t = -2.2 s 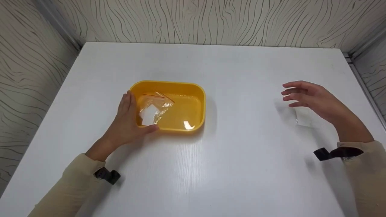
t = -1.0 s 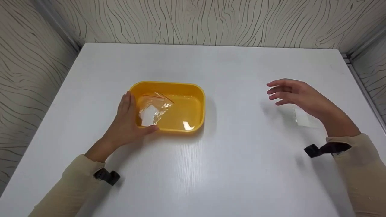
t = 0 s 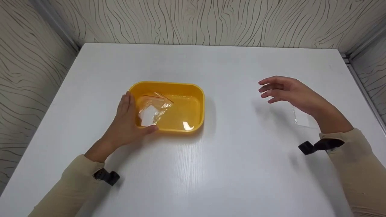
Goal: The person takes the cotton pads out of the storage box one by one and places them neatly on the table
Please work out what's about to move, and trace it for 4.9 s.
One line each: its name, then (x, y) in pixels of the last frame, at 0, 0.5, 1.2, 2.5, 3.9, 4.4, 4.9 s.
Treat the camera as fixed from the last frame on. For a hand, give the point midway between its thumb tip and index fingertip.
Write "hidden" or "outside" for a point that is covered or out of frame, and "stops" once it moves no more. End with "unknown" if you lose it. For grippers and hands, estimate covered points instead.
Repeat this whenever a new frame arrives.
right hand: (267, 94) (264, 92) (259, 88) (243, 88) (213, 97) (204, 98) (196, 100)

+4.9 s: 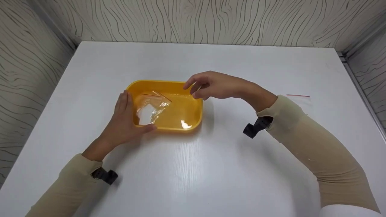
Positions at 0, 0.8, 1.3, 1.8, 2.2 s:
right hand: (194, 99) (183, 97) (178, 94) (172, 92) (169, 93)

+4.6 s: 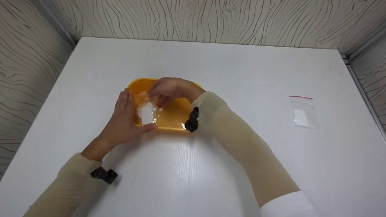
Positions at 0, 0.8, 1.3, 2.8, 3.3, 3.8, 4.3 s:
clear zip bag with white cotton pad: (147, 108) (146, 107) (151, 104) (151, 104) (149, 105) (150, 102) (154, 97)

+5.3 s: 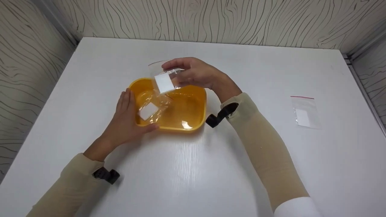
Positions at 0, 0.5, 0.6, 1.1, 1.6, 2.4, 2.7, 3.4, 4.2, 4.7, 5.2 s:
clear zip bag with white cotton pad: (166, 78) (171, 76) (173, 78) (184, 77) (195, 78) (214, 82) (218, 84) (232, 86) (245, 91) (256, 94) (264, 96)
right hand: (173, 82) (179, 81) (181, 82) (190, 82) (203, 81) (221, 86) (226, 87) (239, 89) (253, 95) (264, 97) (271, 100)

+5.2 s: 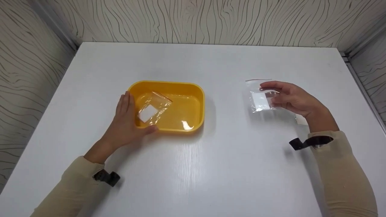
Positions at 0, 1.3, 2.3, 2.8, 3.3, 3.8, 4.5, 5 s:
clear zip bag with white cotton pad: (262, 96) (273, 102) (278, 108) (276, 108) (276, 108) (275, 109) (270, 109) (269, 110)
right hand: (269, 100) (281, 105) (283, 111) stops

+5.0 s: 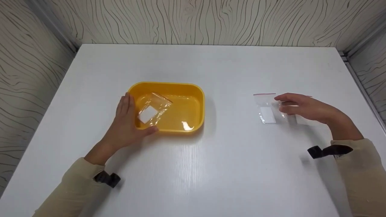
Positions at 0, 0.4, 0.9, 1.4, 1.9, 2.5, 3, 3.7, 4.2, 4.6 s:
right hand: (282, 109) (283, 106) (283, 103) (282, 102) (274, 102) (269, 104) (264, 106) (257, 103) (252, 101) (248, 98)

